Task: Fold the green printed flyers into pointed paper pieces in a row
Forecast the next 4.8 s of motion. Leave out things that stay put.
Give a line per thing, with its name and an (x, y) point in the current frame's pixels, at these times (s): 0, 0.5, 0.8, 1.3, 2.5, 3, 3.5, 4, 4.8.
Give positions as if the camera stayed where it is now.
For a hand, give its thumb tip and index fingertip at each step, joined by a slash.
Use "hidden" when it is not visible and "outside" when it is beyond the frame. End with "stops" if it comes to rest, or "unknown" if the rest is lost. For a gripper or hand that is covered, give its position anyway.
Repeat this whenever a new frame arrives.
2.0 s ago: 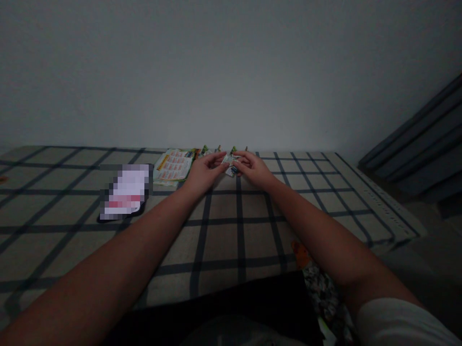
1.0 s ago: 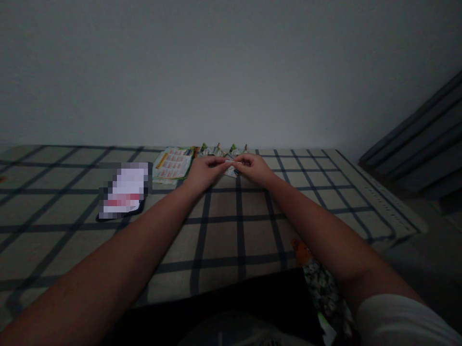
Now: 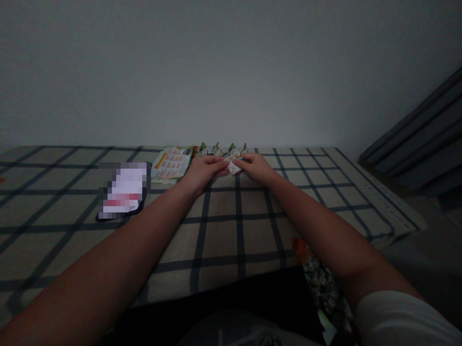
small folded printed flyer: (233, 166) (234, 167) (236, 167) (236, 168) (231, 160) (229, 160) stops
right hand: (230, 161)/(233, 167) (231, 159)/(234, 165) (232, 159)/(239, 164) (231, 154)/(237, 164) (230, 163)/(235, 169) (228, 166)/(235, 174) (232, 158)/(235, 167) (233, 155)/(236, 162) (233, 160)/(232, 157)

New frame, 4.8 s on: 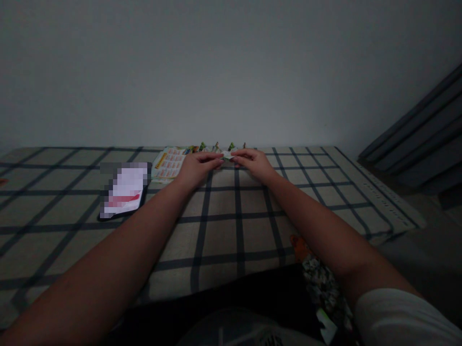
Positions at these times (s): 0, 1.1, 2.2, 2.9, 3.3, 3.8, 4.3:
left hand: (225, 162)/(223, 157) (231, 166)/(227, 160) (231, 163)/(227, 166) stops
right hand: (232, 159)/(231, 156) (230, 162)/(231, 155) (230, 163)/(232, 166) stops

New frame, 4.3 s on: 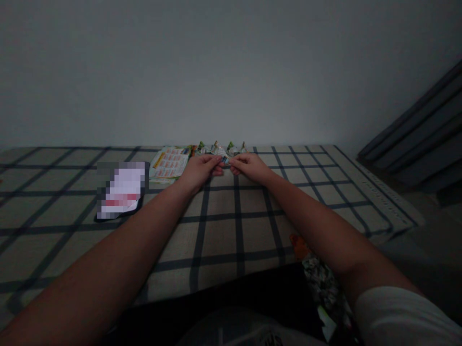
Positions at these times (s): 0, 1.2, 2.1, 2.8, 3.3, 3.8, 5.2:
small folded printed flyer: (224, 159) (231, 166) (233, 171) (228, 163) (228, 163) (225, 162) (228, 166)
left hand: (225, 156)/(224, 162) (230, 164)/(228, 173) (233, 170)/(230, 179) (231, 161)/(230, 160) (233, 165)/(232, 160) (224, 162)/(226, 155) (235, 170)/(229, 176)
right hand: (227, 162)/(230, 168) (227, 159)/(231, 164) (228, 156)/(238, 168) (226, 163)/(226, 161) (227, 164)/(228, 160) (229, 163)/(225, 160) (227, 164)/(228, 163)

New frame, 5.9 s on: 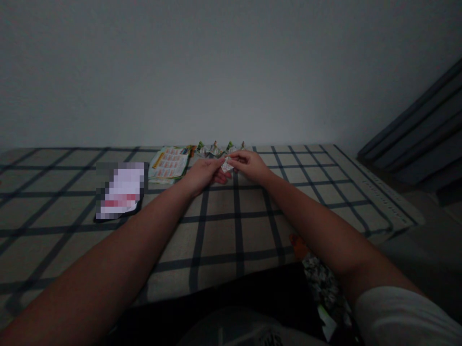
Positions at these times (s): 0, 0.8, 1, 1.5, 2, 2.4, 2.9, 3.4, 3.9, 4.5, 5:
small folded printed flyer: (227, 165) (226, 166) (226, 167) (227, 166) (226, 157) (225, 155) (226, 158) (226, 160) stops
left hand: (227, 157)/(228, 170) (229, 160)/(228, 171) (230, 162)/(228, 163) (226, 159)/(225, 160) (220, 152)/(218, 153) (218, 147)/(211, 152) (216, 157)/(220, 156) (220, 165)/(223, 161) (222, 166)/(222, 163) (222, 167)/(223, 167) (222, 166)/(222, 168)
right hand: (226, 163)/(225, 162) (228, 165)/(232, 168) (225, 166)/(231, 168) (226, 161)/(228, 163) (232, 150)/(235, 153) (233, 147)/(237, 150) (231, 151)/(236, 153) (232, 153)/(234, 151) (226, 168)/(225, 163) (225, 168)/(224, 164) (226, 168)/(221, 167)

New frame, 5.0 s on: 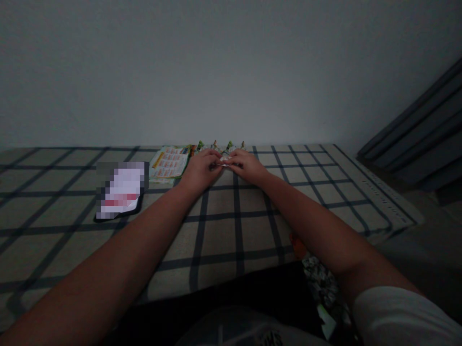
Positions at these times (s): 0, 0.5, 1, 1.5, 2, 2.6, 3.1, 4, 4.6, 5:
left hand: (222, 166)/(222, 167) (224, 164)/(226, 163) (223, 163)/(225, 158) (224, 162)/(221, 145) (224, 161)/(216, 170) (226, 162)/(216, 167) (224, 163)/(218, 168) (228, 157)/(224, 166) (223, 154)/(223, 165) (216, 146)/(218, 163)
right hand: (226, 167)/(221, 166) (228, 164)/(223, 162) (226, 165)/(223, 153) (225, 165)/(222, 162) (226, 165)/(223, 164) (227, 165)/(230, 167) (225, 164)/(229, 166) (226, 164)/(231, 165) stops

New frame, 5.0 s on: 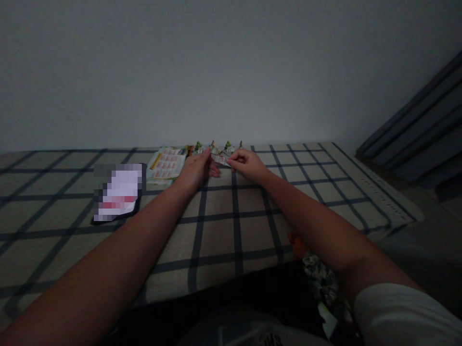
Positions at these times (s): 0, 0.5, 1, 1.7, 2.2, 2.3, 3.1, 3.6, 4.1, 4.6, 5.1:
left hand: (214, 146)/(215, 163) (225, 155)/(224, 161) (225, 157)/(220, 160) (225, 163)/(224, 163) (222, 162)/(223, 166) (223, 163)/(223, 168) (221, 164)/(221, 173) (220, 166)/(221, 163) (217, 169)/(216, 159) (216, 164)/(215, 157) (218, 164)/(219, 159)
right hand: (225, 163)/(230, 164) (224, 164)/(230, 163) (225, 162)/(224, 159) (224, 161)/(226, 160) (224, 164)/(225, 165) (225, 165)/(227, 168) (228, 167)/(231, 170) (227, 168)/(230, 171) (219, 176)/(223, 174) (224, 173)/(226, 174) (229, 166)/(231, 167)

